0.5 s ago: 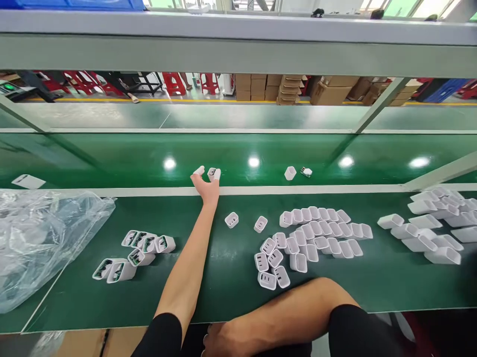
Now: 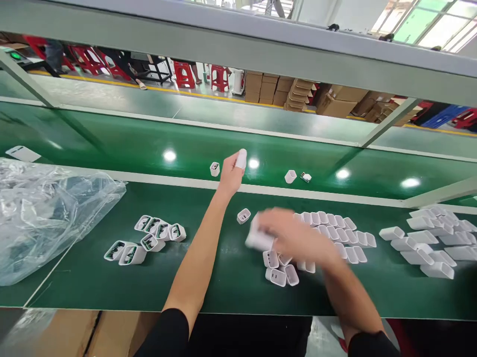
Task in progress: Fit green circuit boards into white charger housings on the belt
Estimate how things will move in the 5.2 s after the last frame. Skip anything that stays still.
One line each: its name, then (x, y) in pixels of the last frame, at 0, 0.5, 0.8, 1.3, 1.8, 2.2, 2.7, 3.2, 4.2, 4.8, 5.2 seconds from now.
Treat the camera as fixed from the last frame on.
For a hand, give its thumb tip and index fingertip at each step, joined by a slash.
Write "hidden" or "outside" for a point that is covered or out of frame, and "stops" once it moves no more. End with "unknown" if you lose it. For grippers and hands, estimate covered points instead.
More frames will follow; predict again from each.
white charger housing: (290, 177) (276, 174) (252, 172) (246, 170) (246, 166) (283, 179) (278, 196) (278, 195) (282, 195) (279, 189) (307, 187)
green circuit board: (306, 178) (306, 178) (306, 178) (306, 178) (285, 171) (332, 189) (299, 203) (287, 203) (278, 195) (271, 188) hidden
left hand: (245, 151)/(240, 167) (255, 183)/(251, 172) (253, 178)/(247, 172) (248, 178)/(239, 171) (245, 168)/(238, 162) (289, 199)/(274, 179) (298, 193)/(294, 191) (298, 193)/(291, 191) (295, 192)/(286, 194) (309, 199)/(298, 183) (295, 227)/(302, 176)
right hand: (256, 236)/(262, 238) (268, 179)/(273, 173) (265, 163)/(269, 163) (276, 166)/(282, 166) (262, 166)/(266, 168) (338, 193)/(322, 168) (304, 223)/(339, 192) (287, 226)/(320, 191) (279, 206)/(296, 177) (288, 198)/(282, 172) (318, 211)/(325, 171)

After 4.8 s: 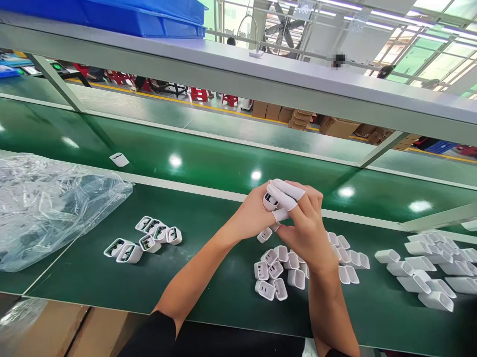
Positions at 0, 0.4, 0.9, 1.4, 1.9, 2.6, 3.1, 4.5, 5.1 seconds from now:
white charger housing: (274, 201) (302, 202) (298, 197) (289, 196) (284, 198) (309, 206) (308, 205) (201, 237) (204, 235)
left hand: (297, 212)/(289, 197) (281, 236)/(291, 191) (304, 227)/(289, 197) (294, 213)/(285, 194) (291, 212)/(273, 199) (315, 220)/(296, 202) (312, 220)/(289, 203) (201, 243)/(203, 238) (205, 239)/(207, 232)
right hand: (279, 210)/(272, 186) (300, 222)/(309, 188) (317, 212)/(295, 182) (306, 201)/(291, 191) (295, 200)/(283, 193) (337, 201)/(303, 195) (328, 202)/(299, 198) (327, 205)/(291, 197) (338, 206)/(308, 201)

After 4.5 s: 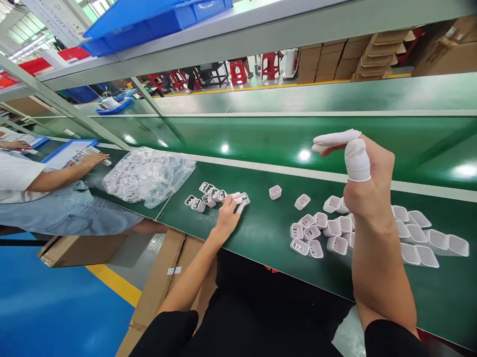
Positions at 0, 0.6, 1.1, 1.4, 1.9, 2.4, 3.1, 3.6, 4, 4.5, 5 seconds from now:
white charger housing: (242, 199) (244, 197) (246, 195) (250, 197) (247, 193) (248, 191) (245, 194) (247, 195) (246, 196) (247, 202) (246, 202)
left hand: (242, 203)/(244, 200) (245, 201)/(246, 196) (246, 197)/(246, 195) (251, 199)/(252, 197) (249, 198)/(248, 193) (252, 194)/(246, 193) (248, 192)/(247, 186) (246, 188)/(244, 188) (250, 191)/(245, 190) (248, 200)/(243, 193) (249, 206)/(247, 201)
right hand: (351, 141)/(315, 146) (364, 139)/(330, 143) (362, 141)/(334, 144) (347, 143)/(328, 151) (326, 153)/(313, 156) (329, 152)/(319, 159) (334, 150)/(320, 154) (330, 152)/(316, 156) (331, 153)/(314, 154) (330, 153)/(315, 154) (324, 157)/(312, 155)

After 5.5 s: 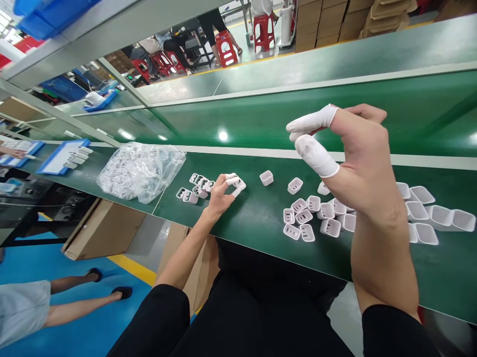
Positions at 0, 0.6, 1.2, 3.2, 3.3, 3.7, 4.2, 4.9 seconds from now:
white charger housing: (238, 184) (240, 185) (237, 183) (243, 192) (244, 193) (244, 194) (237, 192) (237, 190)
left hand: (242, 187)/(240, 183) (245, 186)/(242, 183) (236, 180)/(235, 179) (250, 197)/(245, 196) (250, 198)/(246, 196) (246, 200)/(245, 189) (242, 193)/(246, 191) (235, 185)/(235, 184)
right hand: (299, 138)/(292, 138) (292, 144)/(287, 142) (295, 152)/(286, 144) unknown

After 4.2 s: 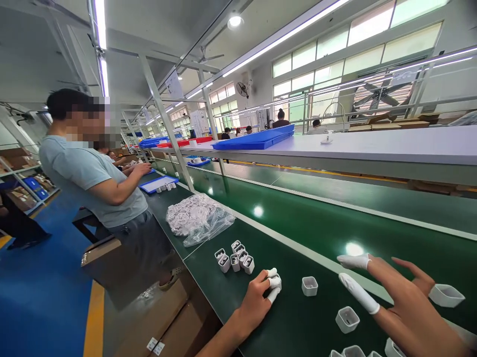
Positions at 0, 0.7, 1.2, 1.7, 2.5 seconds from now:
white charger housing: (274, 283) (277, 280) (273, 243) (277, 234) (303, 227)
left hand: (279, 287)/(283, 287) (278, 273)/(275, 272) (259, 236)/(270, 233) (267, 234)/(272, 227) (306, 230)/(306, 226)
right hand: (356, 284)/(343, 262) (354, 284)/(344, 266) (355, 285)/(347, 263) (352, 283)/(346, 263) outside/(467, 277)

